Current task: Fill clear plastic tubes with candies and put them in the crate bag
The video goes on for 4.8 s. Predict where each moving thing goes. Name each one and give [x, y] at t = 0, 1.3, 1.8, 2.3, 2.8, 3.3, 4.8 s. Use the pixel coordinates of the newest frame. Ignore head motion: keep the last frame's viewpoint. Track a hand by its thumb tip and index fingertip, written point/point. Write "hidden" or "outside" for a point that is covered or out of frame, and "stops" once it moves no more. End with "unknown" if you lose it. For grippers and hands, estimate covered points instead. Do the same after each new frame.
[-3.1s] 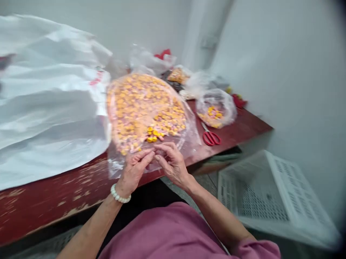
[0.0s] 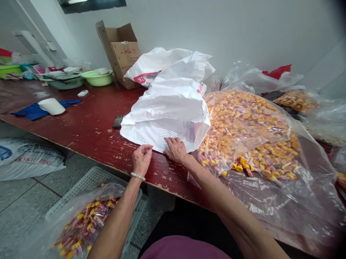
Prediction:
bunch of clear plastic tubes: [146, 150] [145, 157] [166, 168] [182, 180] [200, 192] [203, 193] [218, 199]
yellow-capped pink candy: hidden hidden hidden hidden [229, 192] [219, 194] hidden
left hand: [152, 150]/[152, 148] [156, 160]/[150, 153] [176, 173]/[170, 164] [197, 187]/[187, 176] [209, 201]/[208, 191] [210, 205]/[210, 194] [230, 214]/[221, 196]
right hand: [167, 149]/[165, 138] [165, 143]/[162, 139] [177, 173]/[169, 162] [231, 174]/[228, 171] [237, 198]/[229, 186] [234, 204]/[221, 196] [241, 206]/[234, 199]

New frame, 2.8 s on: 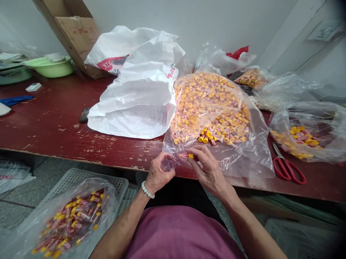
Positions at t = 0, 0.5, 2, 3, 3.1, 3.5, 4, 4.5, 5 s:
bunch of clear plastic tubes: [168, 163] [171, 163] [181, 164] [179, 163] [182, 166] [184, 167] [176, 163] [181, 166] [171, 163]
yellow-capped pink candy: [187, 155] [180, 160] hidden hidden hidden hidden hidden hidden hidden
left hand: [175, 168]/[174, 160] [177, 171]/[177, 162] [192, 173]/[186, 162] [187, 172]/[182, 161] [187, 174]/[186, 163] [186, 177]/[187, 167] [182, 173]/[179, 164] [183, 174]/[184, 164] [179, 175]/[178, 166]
right hand: [193, 158]/[186, 150] [192, 164]/[181, 160] [195, 164]/[190, 160] [205, 146]/[202, 143] [198, 156]/[193, 151] [200, 166]/[188, 161] [204, 138]/[205, 137] [185, 165]/[178, 156] [189, 165]/[182, 152]

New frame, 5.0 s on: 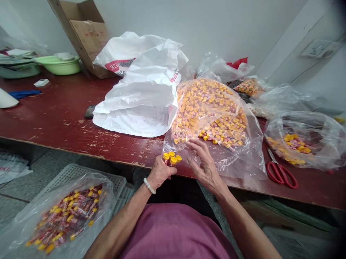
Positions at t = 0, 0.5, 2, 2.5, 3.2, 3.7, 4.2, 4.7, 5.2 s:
bunch of clear plastic tubes: [171, 159] [161, 164] hidden hidden hidden hidden hidden hidden hidden
left hand: [178, 170]/[177, 162] [170, 174]/[169, 169] unknown
right hand: [188, 160]/[182, 148] [164, 177]/[161, 157] [136, 196]/[130, 184] [142, 192]/[132, 185] [157, 135]/[149, 134] [157, 121]/[154, 121] [168, 113]/[167, 110] [167, 117]/[164, 116] [163, 121]/[160, 121]

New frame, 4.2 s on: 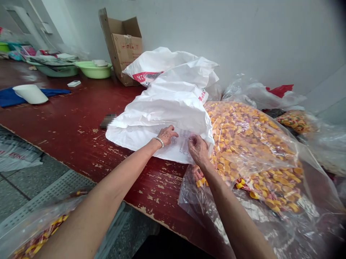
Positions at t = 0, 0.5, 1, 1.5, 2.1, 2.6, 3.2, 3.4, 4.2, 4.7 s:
bunch of clear plastic tubes: hidden [164, 135] [160, 144] [160, 152] [139, 149] [138, 151] [151, 173] [154, 189] [197, 220] [205, 224]
yellow-capped pink candy: hidden hidden hidden hidden hidden hidden hidden hidden [241, 217] [224, 235]
left hand: [168, 137]/[177, 137] [165, 140]/[167, 135] [164, 148]/[164, 139] [165, 160]/[164, 149] [149, 155]/[142, 144] [147, 156]/[141, 146] [166, 182]/[157, 168] [168, 196]/[158, 180] [208, 234]/[204, 213] [213, 240]/[211, 219]
right hand: [192, 142]/[191, 138] [190, 146]/[186, 142] [184, 149]/[180, 148] [159, 152]/[162, 146] [156, 138]/[162, 134] [152, 146]/[153, 145] [178, 194]/[172, 184] [241, 204]/[232, 196] [250, 225]/[242, 208] [248, 258]/[228, 240]

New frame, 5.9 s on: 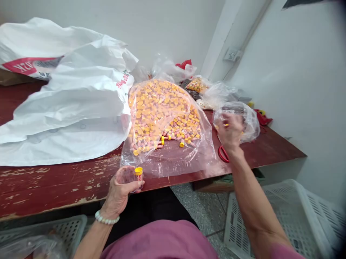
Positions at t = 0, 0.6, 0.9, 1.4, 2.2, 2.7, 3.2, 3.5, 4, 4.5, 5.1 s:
bunch of clear plastic tubes: [131, 176] [133, 176] [137, 177] [135, 181] [140, 179] [142, 179] [137, 179] [139, 181] [144, 182] [133, 182] [137, 186]
yellow-capped pink candy: hidden hidden [148, 172] [138, 182] hidden hidden hidden hidden hidden hidden hidden
yellow-capped pink candy: hidden hidden hidden hidden [156, 153] [147, 171] hidden hidden hidden hidden hidden
left hand: [144, 180]/[134, 169] [144, 180]/[136, 170] [146, 182]/[141, 170] [145, 184]/[141, 172] [146, 184]/[141, 172] [149, 186]/[145, 174] [145, 187]/[139, 175] [142, 187]/[141, 175] [144, 190]/[146, 178] [141, 188]/[135, 176] [145, 190]/[144, 176]
right hand: [213, 122]/[214, 119] [182, 144]/[180, 140] [156, 173]/[145, 167] [156, 177]/[140, 176] [158, 151]/[157, 148] [158, 166]/[151, 167] [158, 145]/[156, 144] [160, 150]/[159, 146] [151, 180]/[138, 175] [154, 154]/[152, 152] [138, 176]/[138, 166]

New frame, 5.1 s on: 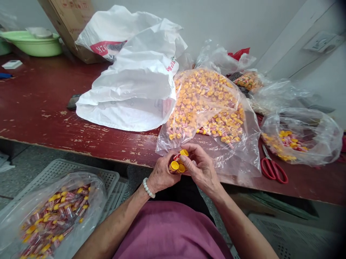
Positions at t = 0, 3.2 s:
bunch of clear plastic tubes: [177, 165] [41, 205]
left hand: [180, 171]/[182, 158] [47, 193]/[44, 193]
right hand: [183, 157]/[183, 148] [147, 175]/[140, 171]

